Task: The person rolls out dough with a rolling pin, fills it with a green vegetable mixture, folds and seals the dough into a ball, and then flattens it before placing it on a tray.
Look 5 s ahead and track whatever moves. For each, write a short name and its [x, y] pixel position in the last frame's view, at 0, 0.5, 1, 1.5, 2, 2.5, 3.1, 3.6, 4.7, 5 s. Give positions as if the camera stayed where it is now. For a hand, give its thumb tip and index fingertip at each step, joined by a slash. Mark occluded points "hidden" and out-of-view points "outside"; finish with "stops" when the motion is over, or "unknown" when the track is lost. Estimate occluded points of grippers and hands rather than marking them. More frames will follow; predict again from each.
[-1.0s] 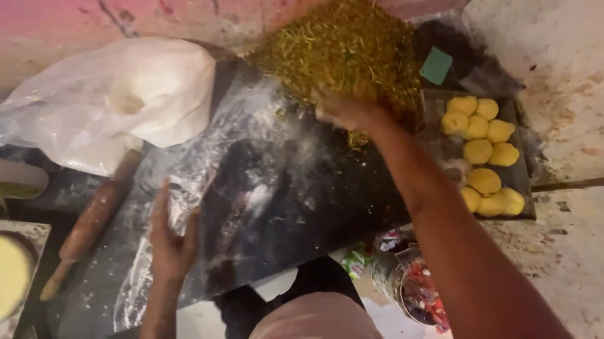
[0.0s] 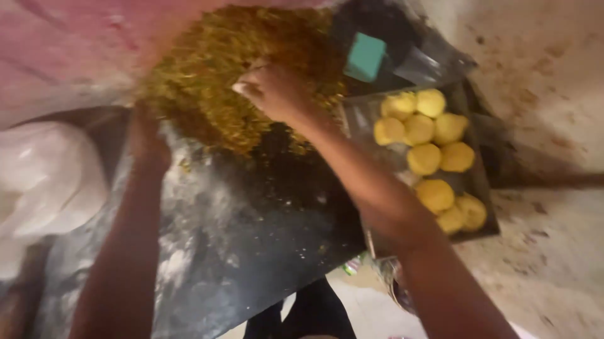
green vegetable mixture pile: [241, 75] [229, 78] [217, 86] [213, 85] [199, 93] [213, 80] [205, 110] stops
yellow dough piece: [389, 131] [389, 131] [389, 131] [389, 131] [389, 131] [389, 131] [359, 124] [193, 290] outside outside
wooden rolling pin: [19, 306] [19, 306] [19, 306] [19, 306] [19, 306] [19, 306] [19, 306] outside outside [76, 338]
left hand: [135, 111]/[141, 102] [160, 100]/[168, 97] [135, 97]/[160, 93] [154, 108]/[177, 91] [95, 2]/[101, 5] outside [83, 267]/[68, 254] outside outside [104, 334]/[84, 313]
right hand: [236, 94]/[240, 86] [231, 74]/[271, 74] [254, 68]/[266, 54] [224, 73]/[206, 74] outside [207, 28]/[216, 21] [359, 131]/[358, 105] [220, 290]/[205, 250] outside/[128, 308] [96, 261]/[95, 245]

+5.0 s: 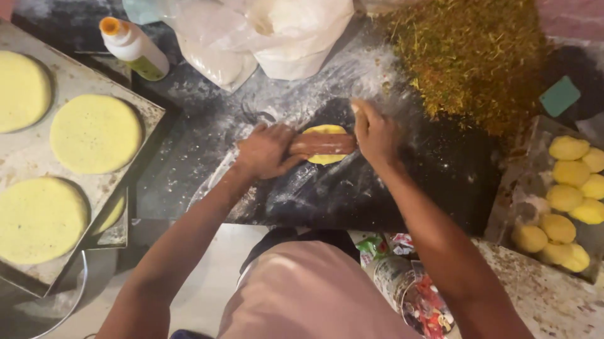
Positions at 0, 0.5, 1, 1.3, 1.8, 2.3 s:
yellow dough piece: [325, 144] [342, 147] [327, 166] [266, 127] [311, 157] [332, 155]
wooden rolling pin: [316, 144] [332, 148] [317, 192] [253, 223] [250, 229] [329, 163]
left hand: [300, 158]/[288, 135] [320, 155]/[305, 124] [298, 200]/[296, 178] [239, 222]/[234, 209] [241, 230]/[236, 209] [320, 172]/[306, 152]
right hand: [358, 111]/[355, 102] [370, 128]/[368, 126] [325, 161]/[333, 150] [283, 141]/[276, 130] [335, 148]/[320, 139] [358, 156]/[361, 143]

